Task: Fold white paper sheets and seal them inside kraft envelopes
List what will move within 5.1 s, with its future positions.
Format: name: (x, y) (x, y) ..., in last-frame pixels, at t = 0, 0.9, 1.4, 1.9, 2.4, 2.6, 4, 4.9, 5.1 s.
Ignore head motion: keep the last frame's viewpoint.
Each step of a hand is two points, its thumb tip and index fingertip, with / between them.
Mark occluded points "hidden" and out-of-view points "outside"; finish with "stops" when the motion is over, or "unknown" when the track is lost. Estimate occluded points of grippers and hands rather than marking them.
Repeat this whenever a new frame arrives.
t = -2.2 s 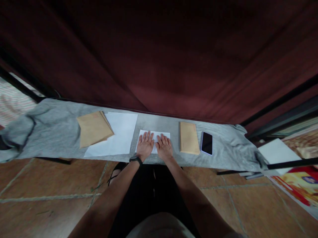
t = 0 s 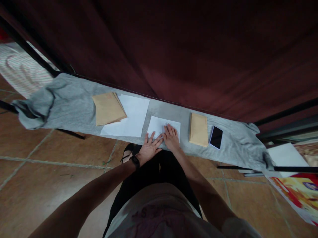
folded white paper sheet: (163, 130) (163, 130) (163, 130) (163, 130) (166, 127) (180, 112) (167, 131) stops
left hand: (161, 149)/(165, 139) (165, 127)/(162, 119) (162, 129)/(160, 120) (161, 129)/(156, 120) (161, 127)/(158, 120) (177, 116)/(176, 109) unknown

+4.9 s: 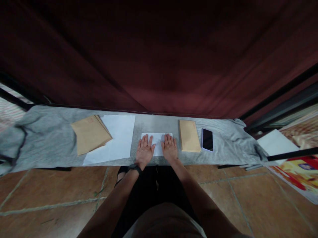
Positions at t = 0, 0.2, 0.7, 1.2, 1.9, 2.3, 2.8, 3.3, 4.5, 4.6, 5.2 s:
left hand: (154, 145)/(151, 137) (154, 146)/(152, 137) (149, 150)/(145, 141) (157, 161)/(157, 150) (153, 164)/(153, 152) (153, 164)/(152, 152) (150, 159)/(149, 147) (151, 161)/(158, 153) (147, 144)/(147, 145) (147, 143)/(146, 144) (146, 140)/(144, 140)
right hand: (162, 144)/(164, 136) (159, 145)/(159, 137) (167, 147)/(168, 139) (167, 147)/(169, 139) (160, 141)/(161, 134) (165, 137)/(165, 133) (168, 134)/(169, 135) (169, 148)/(168, 147) (167, 143)/(167, 145) (167, 142)/(167, 144) (165, 137)/(167, 136)

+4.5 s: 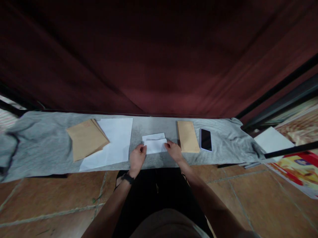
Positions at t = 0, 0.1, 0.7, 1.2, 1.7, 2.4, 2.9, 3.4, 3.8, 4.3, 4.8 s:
folded white paper sheet: (155, 144) (155, 144) (154, 143) (154, 143) (153, 143) (154, 143) (154, 143) (154, 143) (154, 143) (159, 134) (154, 144)
left hand: (145, 147)/(145, 148) (145, 146)/(144, 147) (144, 142)/(142, 143) (144, 142)/(142, 143) (144, 142)/(141, 142) (153, 147)/(150, 139) (152, 150)/(152, 140) (150, 150)/(145, 142) unknown
right hand: (166, 144)/(166, 146) (165, 143)/(166, 146) (163, 139)/(166, 138) (157, 143)/(158, 136) (156, 145)/(159, 136) (157, 145)/(159, 137) (150, 144)/(150, 137) (159, 144)/(162, 136) (160, 144)/(162, 136) (161, 138)/(157, 134) (168, 142)/(169, 137)

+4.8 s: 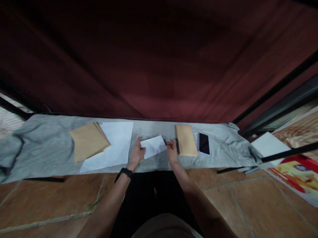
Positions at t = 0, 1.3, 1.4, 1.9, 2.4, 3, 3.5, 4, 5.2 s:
left hand: (145, 148)/(140, 138) (154, 150)/(150, 142) (154, 151)/(150, 142) (154, 151)/(151, 142) (152, 151)/(147, 143) (149, 152)/(145, 143) (149, 152)/(144, 144) (145, 153)/(142, 145) (146, 151)/(143, 142)
right hand: (167, 145)/(168, 140) (158, 148)/(159, 141) (158, 148)/(160, 141) (156, 150)/(155, 144) (159, 150)/(160, 142) (157, 149)/(157, 141) (160, 149)/(160, 141) (161, 148)/(162, 139) (152, 156)/(155, 146)

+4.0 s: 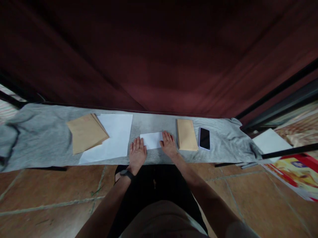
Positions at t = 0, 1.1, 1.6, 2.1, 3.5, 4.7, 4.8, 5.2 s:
folded white paper sheet: (152, 141) (151, 141) (157, 133) (156, 143) stops
left hand: (145, 147)/(142, 139) (145, 145)/(143, 135) (146, 139)/(145, 136) (145, 142)/(141, 130) (154, 150)/(155, 141) (151, 150)/(148, 141) stops
right hand: (161, 142)/(162, 133) (152, 150)/(155, 140) (160, 136)/(155, 135) (168, 142)/(168, 140) (155, 146)/(155, 139) (163, 146)/(166, 138) (163, 145)/(166, 137) (153, 146)/(153, 138)

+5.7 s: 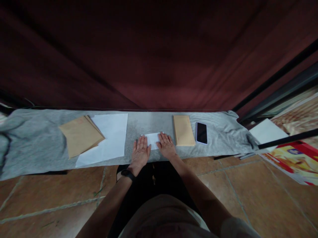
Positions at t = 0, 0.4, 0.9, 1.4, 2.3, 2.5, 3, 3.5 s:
kraft envelope: (80, 136) (80, 136) (80, 136) (78, 134) (46, 133) (33, 132) (127, 145) (132, 148)
left hand: (150, 147)/(147, 138) (156, 145)/(153, 137) (150, 146)/(146, 138) (84, 142)/(65, 148) unknown
right hand: (158, 143)/(159, 135) (159, 143)/(159, 135) (158, 143)/(159, 135) (158, 144)/(159, 135) (158, 144)/(159, 136) (158, 144)/(159, 136) (149, 142)/(147, 142) (152, 149)/(151, 148)

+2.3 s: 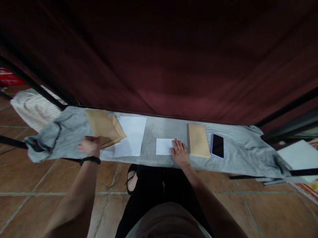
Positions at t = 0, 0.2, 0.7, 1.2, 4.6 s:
kraft envelope: (91, 125) (85, 124) (146, 145) (150, 149) (164, 155)
right hand: (172, 149)/(173, 141) (172, 149)/(173, 141) (165, 146)/(163, 146) (167, 152)/(165, 152) unknown

